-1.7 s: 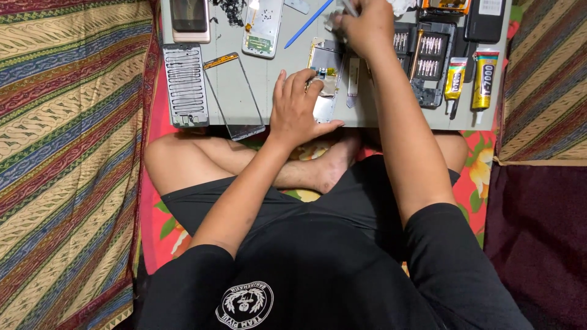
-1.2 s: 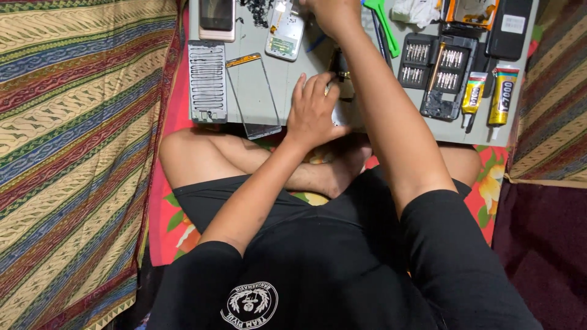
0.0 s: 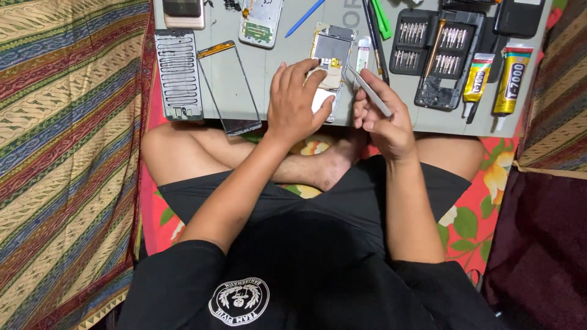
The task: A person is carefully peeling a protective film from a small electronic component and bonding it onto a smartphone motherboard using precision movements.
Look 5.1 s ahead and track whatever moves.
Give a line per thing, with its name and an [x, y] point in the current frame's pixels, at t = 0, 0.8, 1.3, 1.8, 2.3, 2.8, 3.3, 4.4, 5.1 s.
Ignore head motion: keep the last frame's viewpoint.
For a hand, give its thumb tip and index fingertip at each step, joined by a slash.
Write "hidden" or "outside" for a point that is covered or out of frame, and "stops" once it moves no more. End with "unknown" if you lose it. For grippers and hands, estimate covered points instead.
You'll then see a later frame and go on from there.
metal tweezers: [369, 91] [369, 104] [366, 100] stops
right hand: [368, 128]/[364, 74] [358, 96]/[359, 89] [347, 97]/[356, 92] [348, 93]/[354, 94] [350, 93]/[356, 95] [350, 95]/[356, 97] [355, 90]/[361, 95] [346, 94]/[351, 98] [349, 99]/[354, 97]

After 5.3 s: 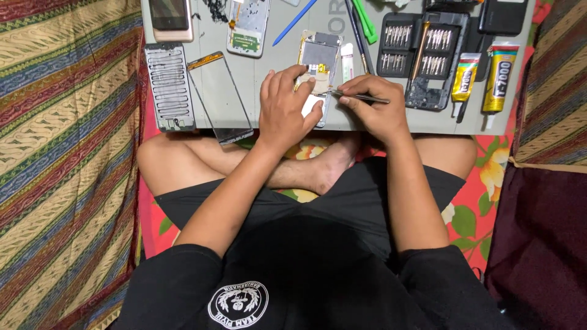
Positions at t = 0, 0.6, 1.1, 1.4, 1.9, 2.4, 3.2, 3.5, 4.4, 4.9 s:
metal tweezers: [359, 96] [359, 97] [357, 100] [357, 99] [361, 93] [360, 80] [361, 78] [374, 83] [370, 127] [370, 113]
left hand: [322, 99]/[314, 82] [322, 99]/[316, 82] [322, 101]/[316, 84] [322, 102]/[316, 86] [321, 100]/[314, 83] [318, 101]/[313, 82] [320, 103]/[315, 83] [319, 102]/[314, 82] [326, 93]/[318, 57] [333, 97]/[314, 67]
right hand: [340, 97]/[348, 97] [340, 99]/[347, 98] [336, 97]/[342, 99] [335, 95]/[342, 98] [341, 96]/[350, 94] [348, 92]/[349, 84] [347, 85]/[348, 82] [350, 88]/[355, 82] [357, 119]/[363, 112] [357, 107]/[361, 104]

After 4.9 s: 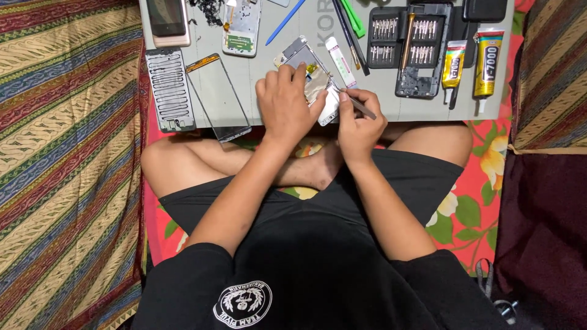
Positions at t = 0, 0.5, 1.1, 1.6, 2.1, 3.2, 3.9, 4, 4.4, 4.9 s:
disassembled smartphone chassis with circuit board: [310, 80] [312, 85] [311, 91] [312, 94] stops
metal tweezers: [357, 103] [355, 102] [351, 102] [350, 106] [350, 109] [350, 111] [349, 112] [349, 112] [348, 114] [351, 108]
left hand: [322, 90]/[301, 62] [325, 103]/[300, 71] [327, 127]/[304, 79] [303, 109]/[305, 82] [305, 113]/[307, 79] stops
right hand: [344, 97]/[348, 94] [342, 97]/[346, 94] [337, 91]/[339, 95] [336, 96]/[341, 97] [337, 97]/[341, 99] [337, 105]/[342, 101] [336, 107]/[339, 104] [336, 107]/[339, 104] [335, 109]/[342, 104] [338, 104]/[340, 99]

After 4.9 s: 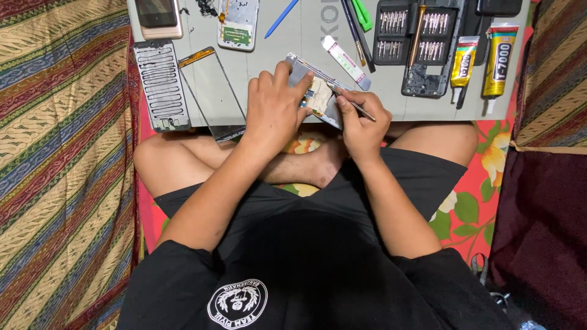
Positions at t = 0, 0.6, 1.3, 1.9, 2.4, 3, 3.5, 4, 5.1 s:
left hand: [305, 108]/[307, 70] [311, 106]/[307, 85] [312, 108]/[312, 87] stops

